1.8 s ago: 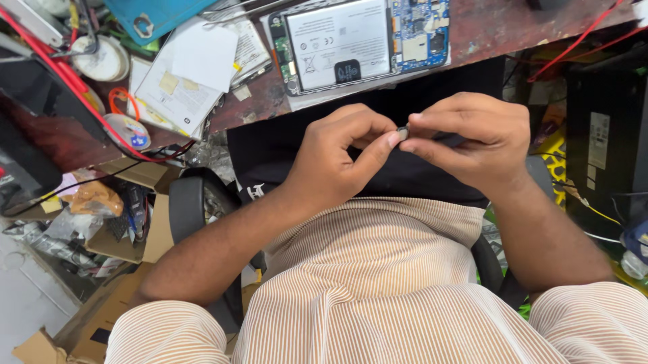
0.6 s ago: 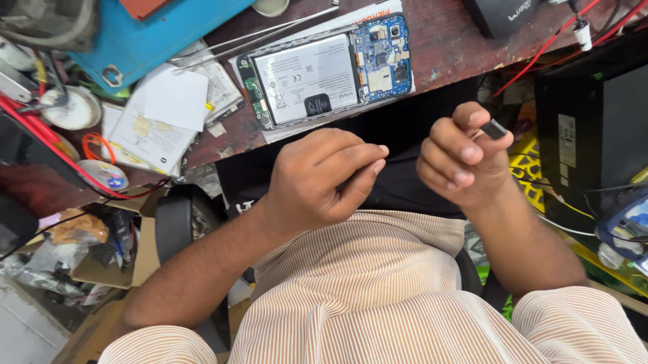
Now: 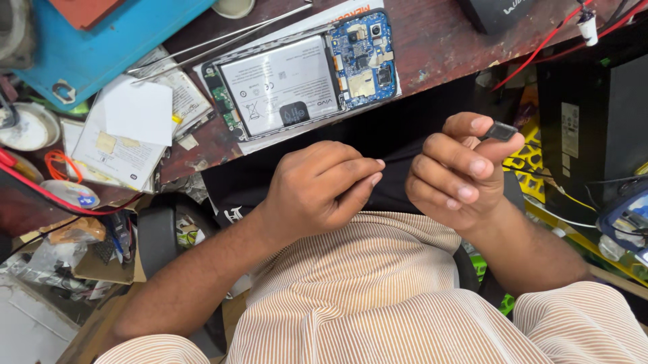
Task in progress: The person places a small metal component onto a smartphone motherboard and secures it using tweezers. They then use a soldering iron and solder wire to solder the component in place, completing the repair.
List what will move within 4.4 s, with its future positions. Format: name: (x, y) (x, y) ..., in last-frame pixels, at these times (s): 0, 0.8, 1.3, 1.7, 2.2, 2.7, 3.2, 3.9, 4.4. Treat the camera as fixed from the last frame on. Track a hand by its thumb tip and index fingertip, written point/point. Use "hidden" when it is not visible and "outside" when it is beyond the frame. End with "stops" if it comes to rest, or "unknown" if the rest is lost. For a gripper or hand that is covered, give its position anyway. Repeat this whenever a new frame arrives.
small metal component: (501, 131) hidden hidden (417, 128) (388, 84) (383, 85) (381, 83) (377, 84) (383, 87)
opened smartphone with blue motherboard: (299, 79) (299, 79) (299, 79) (299, 79) (285, 84) (284, 85) (285, 83) stops
left hand: (377, 173)/(377, 166) (380, 176)/(378, 167) (389, 199)/(391, 188) (376, 206)/(378, 196) (320, 131)/(308, 112) (319, 130)/(312, 110) (324, 129)/(311, 110) (323, 128)/(311, 113) (321, 130)/(316, 113)
right hand: (523, 145)/(489, 143) (545, 259)/(498, 263) (504, 359)/(458, 358) (420, 135)/(426, 114) (393, 91)/(396, 70) (385, 93)/(390, 64) (385, 88)/(388, 61) (381, 92)/(378, 70) (396, 88)/(391, 73)

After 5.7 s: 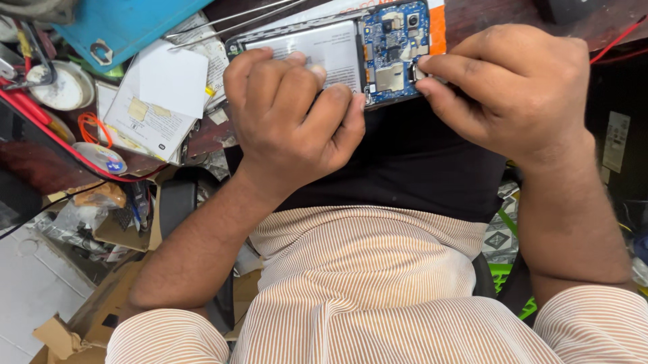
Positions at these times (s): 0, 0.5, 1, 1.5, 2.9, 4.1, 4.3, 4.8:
small metal component: (417, 73) (420, 71) (421, 71) (437, 66) (424, 72) (419, 75) stops
right hand: (428, 79)/(436, 67) (422, 83)/(435, 69) (416, 76)/(417, 65) (434, 72)/(444, 62) (417, 80)/(429, 72) (419, 81)/(429, 81) (426, 77)/(448, 66) outside

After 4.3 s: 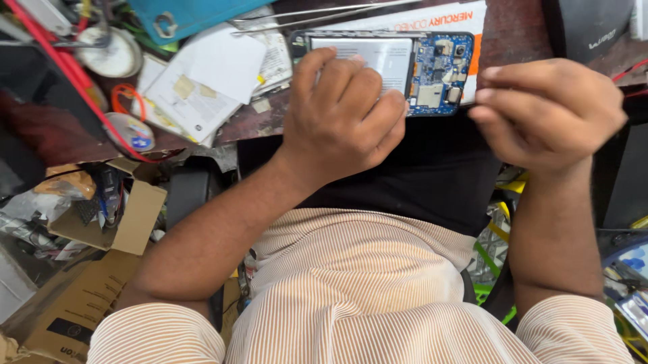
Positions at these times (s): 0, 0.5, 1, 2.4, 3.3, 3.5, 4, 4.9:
opened smartphone with blue motherboard: (381, 72) (378, 67) (383, 86) stops
bent-tip metal tweezers: (319, 14) (315, 20) (483, 250) (558, 125) (560, 127) (559, 128) (558, 131) (563, 126)
left hand: (393, 109)/(379, 106) (393, 109)/(382, 106) (412, 184)/(425, 152) (429, 125)/(449, 101) (430, 127)/(451, 103) (426, 126)/(449, 102) (427, 126)/(450, 105) (432, 122)/(446, 100)
right hand: (462, 98)/(485, 91) (404, 16)/(398, 7) (479, 234)/(502, 235) (481, 106)/(518, 118) (485, 103)/(521, 112) (484, 104)/(521, 115) (486, 105)/(520, 117) (481, 102)/(516, 117)

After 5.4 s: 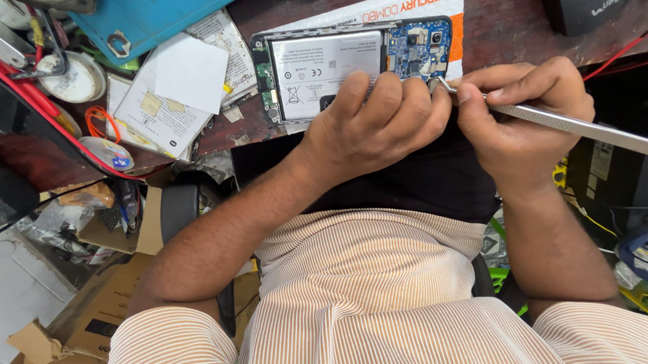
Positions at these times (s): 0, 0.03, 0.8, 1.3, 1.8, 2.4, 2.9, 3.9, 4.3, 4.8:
small metal component: (436, 85) (437, 86) hidden hidden (431, 89) (431, 98) (431, 99) (433, 100) stops
bent-tip metal tweezers: (557, 121) (558, 122) (552, 153) (528, 166) (578, 134) (500, 112) (496, 115) (506, 116) (507, 118) (509, 121)
left hand: (419, 105)/(427, 89) (419, 104)/(427, 89) (419, 101)/(426, 87) (423, 101)/(423, 86) (422, 119)/(399, 133) (400, 114)/(390, 142) (405, 120)/(393, 144) (406, 117)/(388, 143) (406, 115)/(389, 142) (396, 111)/(388, 143)
right hand: (467, 82)/(507, 96) (467, 82)/(507, 96) (467, 96)/(508, 106) (449, 107)/(488, 121) (528, 142)/(551, 73) (426, 105)/(478, 114) (423, 100)/(468, 117) (424, 110)/(475, 121) (423, 108)/(476, 123) (427, 112)/(478, 124)

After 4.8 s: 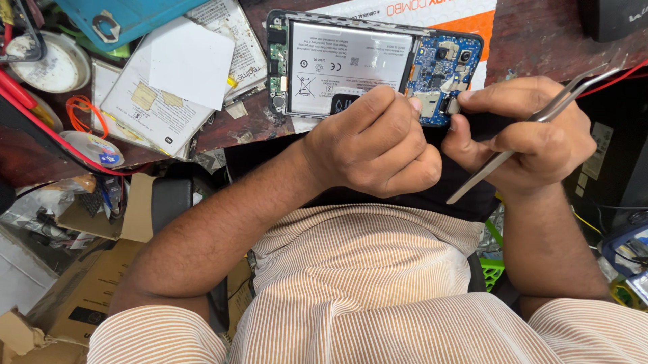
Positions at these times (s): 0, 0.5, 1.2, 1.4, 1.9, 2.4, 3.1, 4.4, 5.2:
bent-tip metal tweezers: (530, 129) (526, 133) (528, 131) (528, 131) (527, 130) (526, 126) (578, 123) (513, 127) (510, 129)
left hand: (413, 113)/(402, 146) (412, 116)/(400, 147) (411, 109)/(402, 146) (411, 110)/(403, 145) (411, 110)/(400, 145) (412, 113)/(408, 135) (403, 101)/(448, 97) (424, 121)/(405, 143) (438, 116)/(421, 130)
right hand: (442, 115)/(496, 131) (443, 113)/(497, 134) (443, 112)/(495, 133) (442, 112)/(495, 134) (442, 108)/(493, 135) (441, 114)/(495, 127) (559, 133)/(592, 76) (448, 108)/(488, 118) (453, 99)/(492, 119)

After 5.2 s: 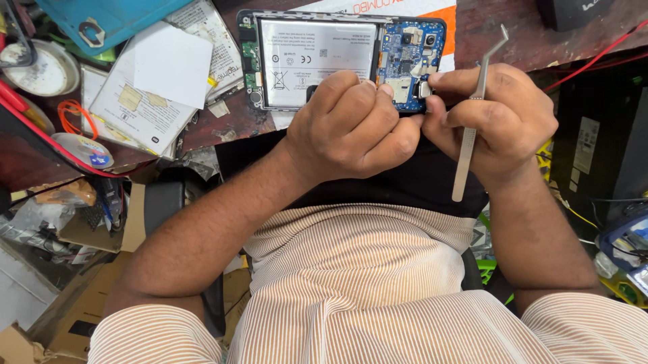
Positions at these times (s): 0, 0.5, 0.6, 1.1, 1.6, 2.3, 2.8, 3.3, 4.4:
bent-tip metal tweezers: (473, 116) (465, 120) (465, 119) (462, 126) (461, 129) (461, 138) (454, 135) (468, 122) (463, 128)
left hand: (408, 109)/(393, 121) (397, 103)/(390, 123) (395, 103)/(390, 123) (401, 104)/(393, 123) (392, 95)/(390, 122) (391, 95)/(395, 121) (397, 109)/(390, 126) (396, 108)/(391, 126) (387, 95)/(390, 123)
right hand: (420, 91)/(455, 107) (412, 99)/(447, 115) (413, 96)/(449, 115) (417, 95)/(442, 122) (409, 99)/(448, 126) (427, 111)/(441, 137) (415, 110)/(435, 133) (418, 92)/(458, 120) (419, 95)/(455, 119)

